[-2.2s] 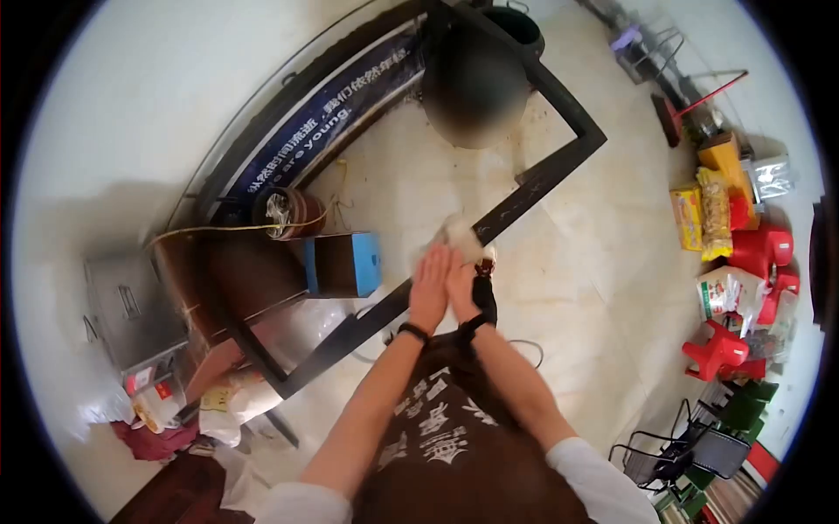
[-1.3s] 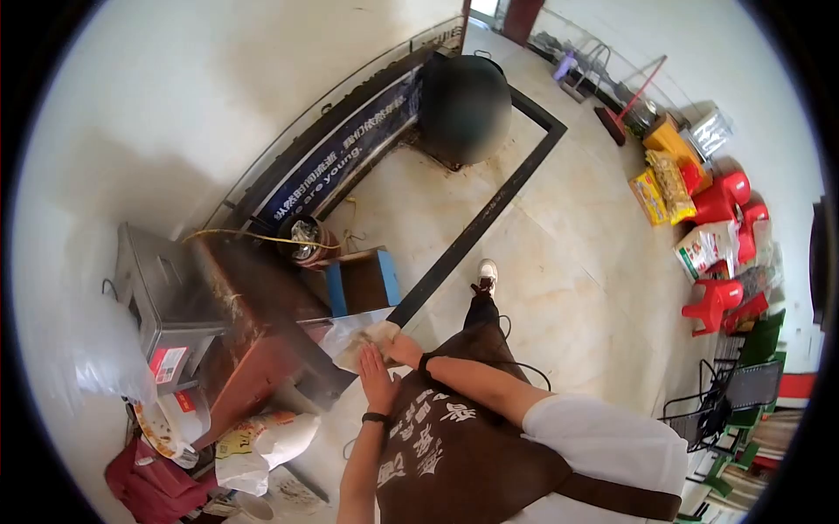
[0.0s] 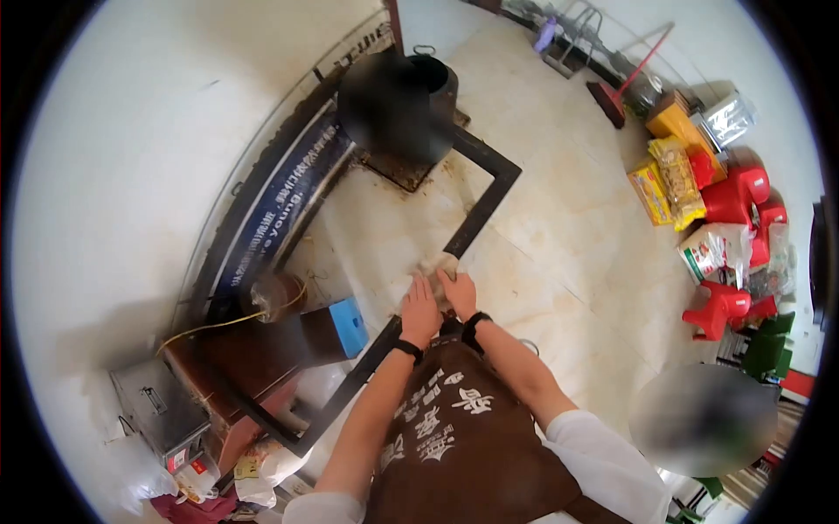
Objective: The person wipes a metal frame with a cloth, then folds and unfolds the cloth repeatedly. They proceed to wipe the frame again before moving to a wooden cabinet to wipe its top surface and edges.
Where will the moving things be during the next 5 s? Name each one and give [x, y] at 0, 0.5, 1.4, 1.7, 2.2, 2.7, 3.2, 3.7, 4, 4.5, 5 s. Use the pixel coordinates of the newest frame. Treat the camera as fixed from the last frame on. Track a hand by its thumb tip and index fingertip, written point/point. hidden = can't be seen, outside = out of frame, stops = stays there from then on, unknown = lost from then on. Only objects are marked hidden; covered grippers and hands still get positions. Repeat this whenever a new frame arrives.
beige cleaning cloth: [437, 274] [362, 367] [320, 432] [317, 414] [332, 412] [277, 364] [177, 266] [205, 256] [214, 237] [281, 128] [302, 97]
left hand: [435, 305]/[422, 272] [366, 390]/[350, 367] [301, 429]/[305, 422] [300, 418]/[306, 404] [304, 423]/[296, 397] [261, 378]/[251, 355] [173, 289]/[167, 282] [211, 268]/[200, 260] [222, 248]/[208, 241] [291, 140]/[272, 131] [309, 125]/[294, 105]
right hand: [436, 267]/[448, 283] [360, 360]/[376, 358] [306, 428]/[308, 426] [317, 416]/[316, 408] [338, 395]/[329, 383] [290, 346]/[287, 338] [190, 246]/[196, 231] [214, 269]/[201, 259] [225, 249]/[211, 240] [288, 141]/[273, 129] [307, 126]/[297, 104]

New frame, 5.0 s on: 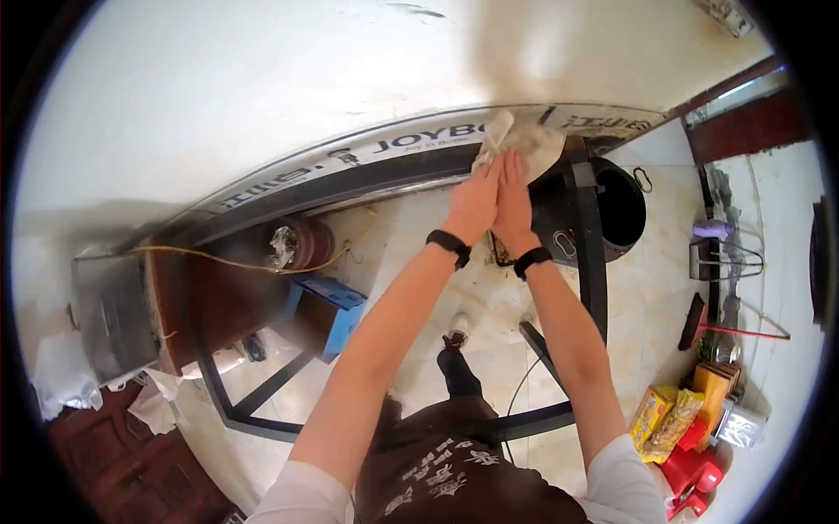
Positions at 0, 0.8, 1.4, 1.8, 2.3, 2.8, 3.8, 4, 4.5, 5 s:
beige cleaning cloth: [519, 147] [283, 492] outside outside outside [244, 498] [241, 427] [250, 428] [257, 423] [259, 417]
left hand: [494, 192]/[501, 149] [266, 517]/[262, 516] outside/[253, 521] [321, 520]/[322, 507] outside/[319, 522] [231, 494]/[221, 471] [250, 449]/[240, 436] [255, 440]/[244, 424] [266, 428]/[263, 416] [268, 429]/[265, 416]
right hand: [488, 182]/[504, 148] [310, 486]/[310, 467] outside/[312, 518] outside outside [252, 503]/[248, 491] [256, 450]/[244, 437] [273, 434]/[261, 420] [276, 434]/[268, 419] [273, 428]/[268, 418]

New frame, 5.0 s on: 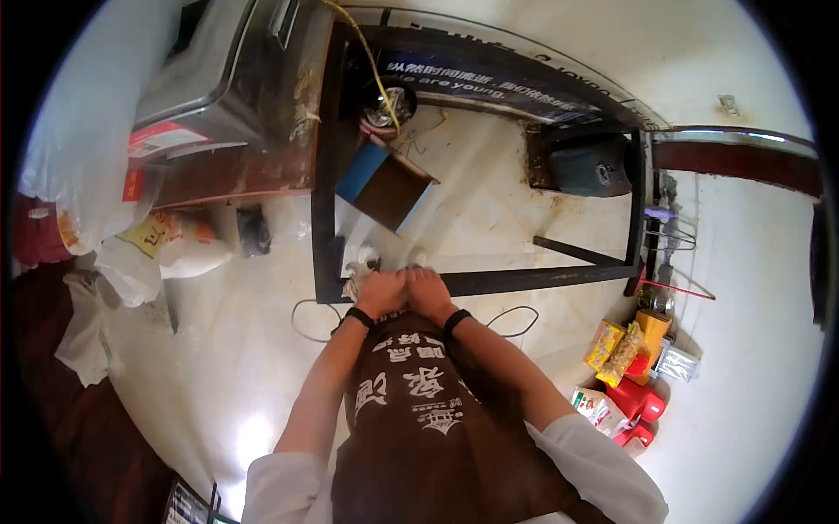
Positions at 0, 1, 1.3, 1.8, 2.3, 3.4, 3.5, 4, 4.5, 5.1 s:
beige cleaning cloth: [384, 278] [398, 287] [398, 286] stops
right hand: [412, 287]/[410, 272] [528, 389]/[522, 387] [522, 431]/[516, 427] [514, 415]/[515, 394] [522, 397]/[516, 384] [520, 407]/[516, 395] [522, 407]/[518, 396] [525, 403]/[520, 388] [533, 437]/[513, 425] [434, 292]/[440, 289]

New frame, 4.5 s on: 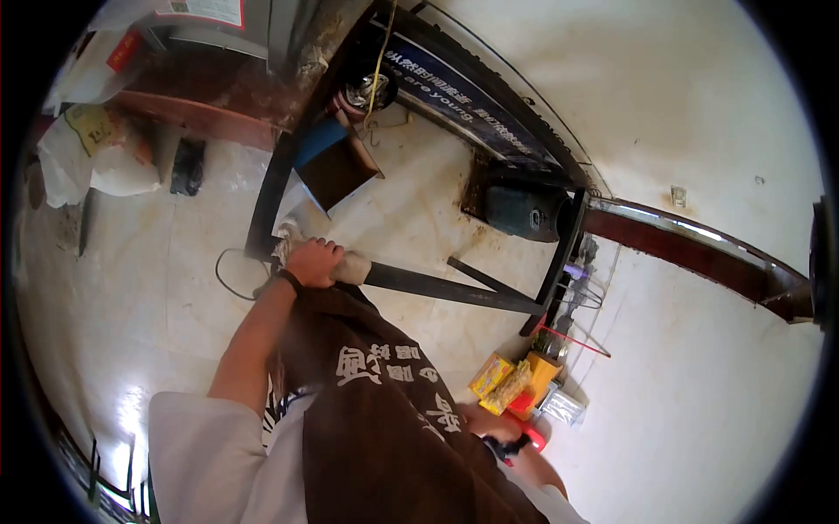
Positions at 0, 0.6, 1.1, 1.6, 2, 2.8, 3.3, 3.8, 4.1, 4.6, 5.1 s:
beige cleaning cloth: [329, 262] [335, 259] [333, 260] [332, 259] [336, 257] [458, 287] [458, 287] [405, 274] [352, 264] [320, 257] [327, 254]
left hand: [330, 276]/[334, 250] [328, 278]/[332, 250] [329, 275]/[333, 250] [338, 283]/[334, 252] [339, 284]/[347, 247] [458, 302]/[466, 281] [458, 297]/[468, 282] [400, 281]/[409, 267] [344, 270]/[355, 254] [310, 273]/[319, 244] [341, 270]/[349, 248]
right hand: [450, 435]/[430, 421] [361, 277]/[366, 276] [361, 269]/[364, 269] [351, 269]/[362, 267] [355, 268]/[367, 268] [476, 296]/[482, 294] [479, 296]/[489, 283] [420, 286]/[422, 268] [380, 281]/[389, 272] [347, 265]/[352, 264] [361, 270]/[368, 271]

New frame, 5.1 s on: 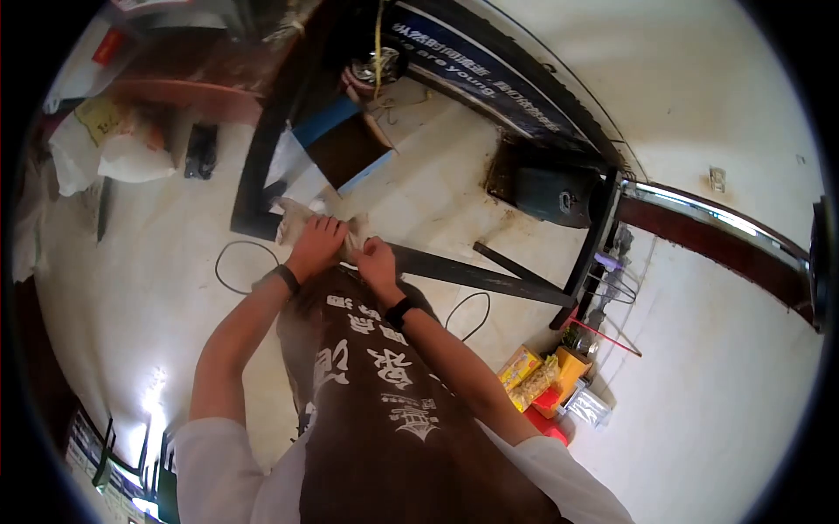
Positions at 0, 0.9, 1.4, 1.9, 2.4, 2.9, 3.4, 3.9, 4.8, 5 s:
beige cleaning cloth: [319, 229] [482, 277] [483, 277] [510, 283] [543, 291] [558, 295] [553, 292] [554, 290] [614, 203] [605, 217]
left hand: [335, 247]/[342, 223] [479, 287]/[489, 266] [479, 288]/[484, 267] [506, 295]/[514, 274] [537, 302]/[545, 281] [555, 303]/[561, 287] [558, 296]/[558, 290] [564, 303]/[560, 288] [608, 205]/[605, 196] [599, 226]/[597, 214]
right hand: [354, 247]/[363, 248] [498, 294]/[504, 288] [501, 295]/[505, 283] [526, 300]/[528, 288] [560, 304]/[562, 297] [576, 304]/[576, 298] [575, 300]/[576, 295] [581, 296]/[583, 292] [624, 205]/[624, 204] [613, 223]/[613, 224]

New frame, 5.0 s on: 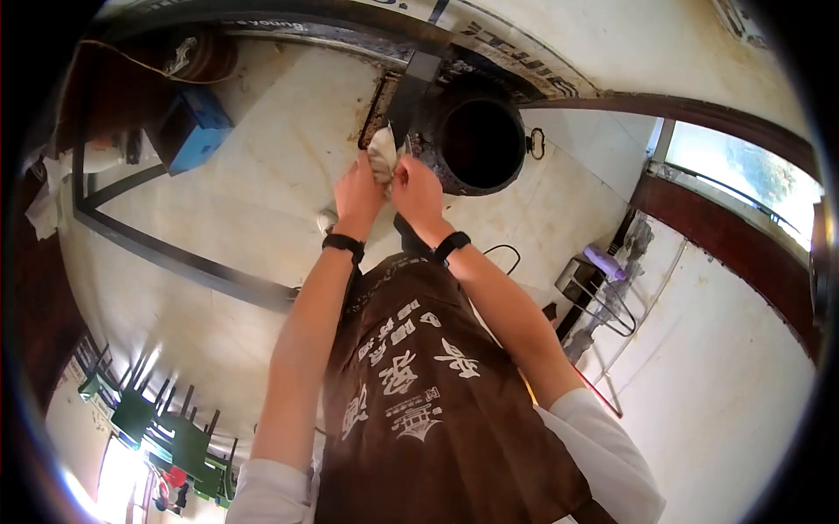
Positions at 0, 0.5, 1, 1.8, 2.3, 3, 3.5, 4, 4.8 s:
beige cleaning cloth: [381, 157] [342, 273] [334, 313] [335, 392] [273, 416] [167, 398] [132, 332] [117, 287] [96, 243]
left hand: [375, 178]/[365, 152] [339, 279]/[333, 265] [325, 310]/[322, 294] [338, 397]/[337, 374] [273, 420]/[271, 418] [161, 400]/[158, 398] [119, 345]/[117, 340] [102, 295]/[102, 289] [88, 255]/[92, 249]
right hand: [400, 169]/[401, 170] [351, 283]/[355, 282] [343, 326]/[346, 321] [343, 396]/[344, 390] [278, 419]/[279, 418] [174, 394]/[174, 388] [154, 324]/[155, 319] [131, 281]/[133, 275] [103, 225]/[107, 226]

